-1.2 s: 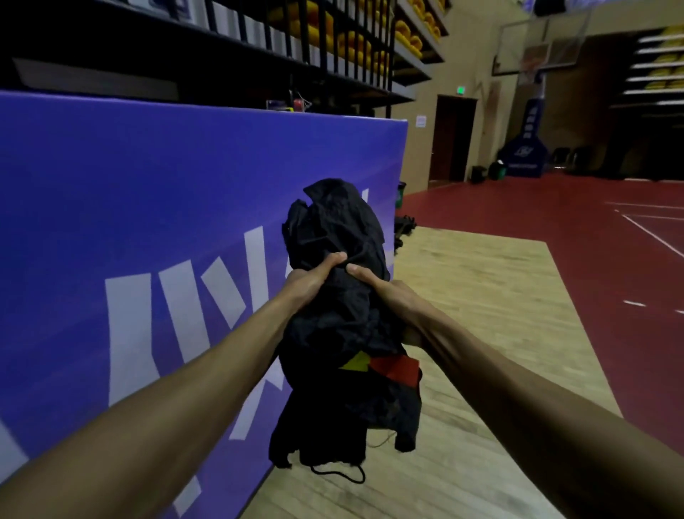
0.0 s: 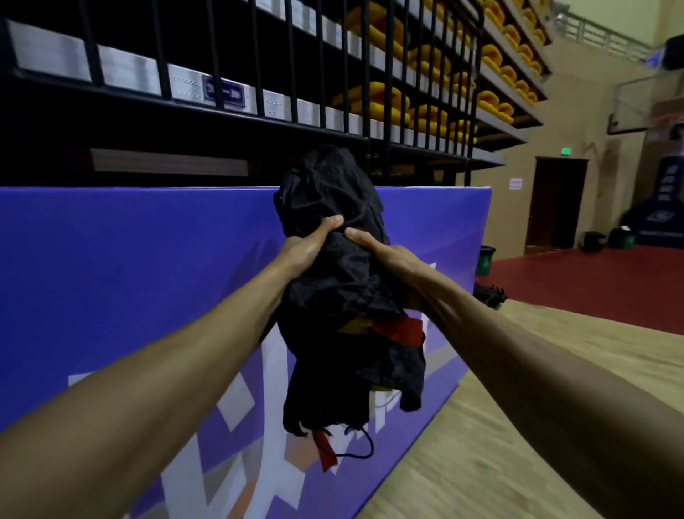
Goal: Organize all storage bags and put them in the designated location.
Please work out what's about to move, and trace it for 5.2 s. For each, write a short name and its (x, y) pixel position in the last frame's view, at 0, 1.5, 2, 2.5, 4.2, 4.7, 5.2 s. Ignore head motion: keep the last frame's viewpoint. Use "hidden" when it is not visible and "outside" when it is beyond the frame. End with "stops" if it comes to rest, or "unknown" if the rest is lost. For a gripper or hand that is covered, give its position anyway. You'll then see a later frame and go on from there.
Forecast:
bundle of black drawstring storage bags: (344, 294) hidden hidden (305, 183) (288, 186) (247, 192) (258, 187)

